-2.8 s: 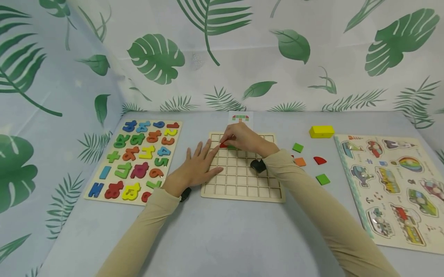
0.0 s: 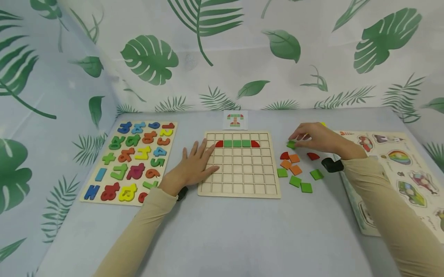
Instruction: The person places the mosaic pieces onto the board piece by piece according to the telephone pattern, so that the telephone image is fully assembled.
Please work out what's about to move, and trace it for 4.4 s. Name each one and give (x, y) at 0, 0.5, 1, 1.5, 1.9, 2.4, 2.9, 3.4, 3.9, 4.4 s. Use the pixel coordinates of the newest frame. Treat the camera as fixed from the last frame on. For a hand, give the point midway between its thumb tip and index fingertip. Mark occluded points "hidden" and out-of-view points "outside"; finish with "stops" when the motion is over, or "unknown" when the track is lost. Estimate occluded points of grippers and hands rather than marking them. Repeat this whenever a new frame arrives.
green square mosaic piece: (291, 144) (291, 144) (291, 144) (291, 144) (292, 144) (286, 141) (266, 143) (258, 150) stops
right hand: (298, 144) (297, 146) (298, 146) (297, 145) (296, 145) (291, 142) (273, 143) (265, 149) stops

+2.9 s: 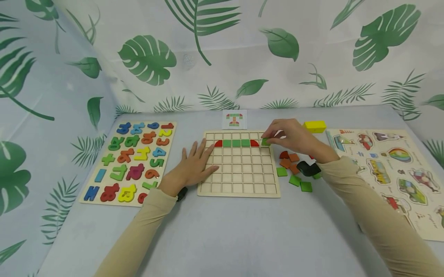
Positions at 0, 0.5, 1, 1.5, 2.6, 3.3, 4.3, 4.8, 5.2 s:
green square mosaic piece: (265, 142) (258, 149) stops
green square mosaic piece: (317, 175) (317, 175) (317, 175) (317, 175) (317, 175) (317, 175) (317, 174) (317, 174) (290, 150)
right hand: (272, 142) (264, 148) (263, 149) (262, 150) (263, 151) (305, 155) (320, 176) (322, 174) (297, 152)

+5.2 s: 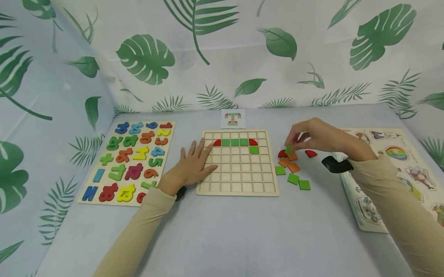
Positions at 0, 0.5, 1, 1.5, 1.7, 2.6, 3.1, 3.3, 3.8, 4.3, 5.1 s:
green square mosaic piece: (289, 149) (234, 136) (218, 147) stops
right hand: (295, 150) (242, 136) (225, 145) (222, 148) (222, 148) (222, 150) (227, 151) (239, 151) (286, 150) (297, 156) (298, 157)

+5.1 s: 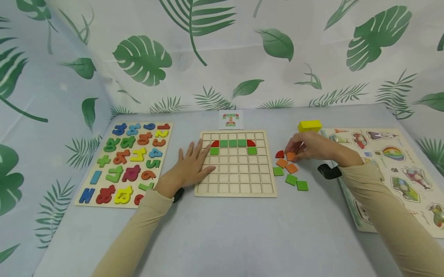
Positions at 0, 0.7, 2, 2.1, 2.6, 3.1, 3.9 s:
orange square mosaic piece: (291, 155) (280, 144) (233, 150) stops
right hand: (296, 157) (285, 147) (239, 148) (238, 148) (238, 150) (238, 150) (240, 154)

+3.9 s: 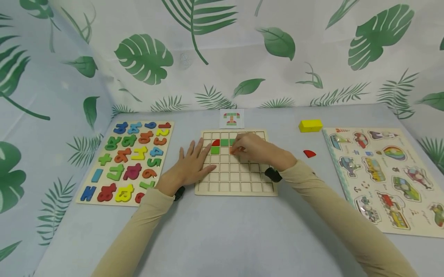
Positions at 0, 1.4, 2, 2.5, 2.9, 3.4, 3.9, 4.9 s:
orange square mosaic piece: hidden (284, 160) (286, 158) (285, 149) (264, 143) (236, 149) (234, 156) (234, 159)
right hand: (241, 153) (288, 163) (290, 160) (291, 155) (270, 145) (244, 150) (240, 156) (239, 158)

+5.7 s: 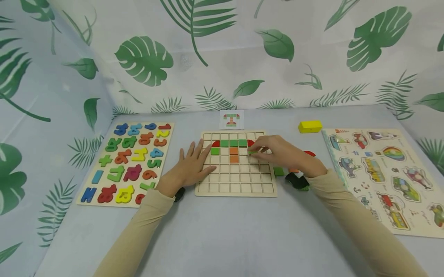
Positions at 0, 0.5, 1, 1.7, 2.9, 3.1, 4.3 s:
orange square mosaic piece: (293, 170) (293, 170) (293, 167) (295, 166) (244, 140) (240, 146) (234, 167)
right hand: (259, 156) (292, 165) (298, 169) (301, 168) (251, 140) (247, 147) (240, 168)

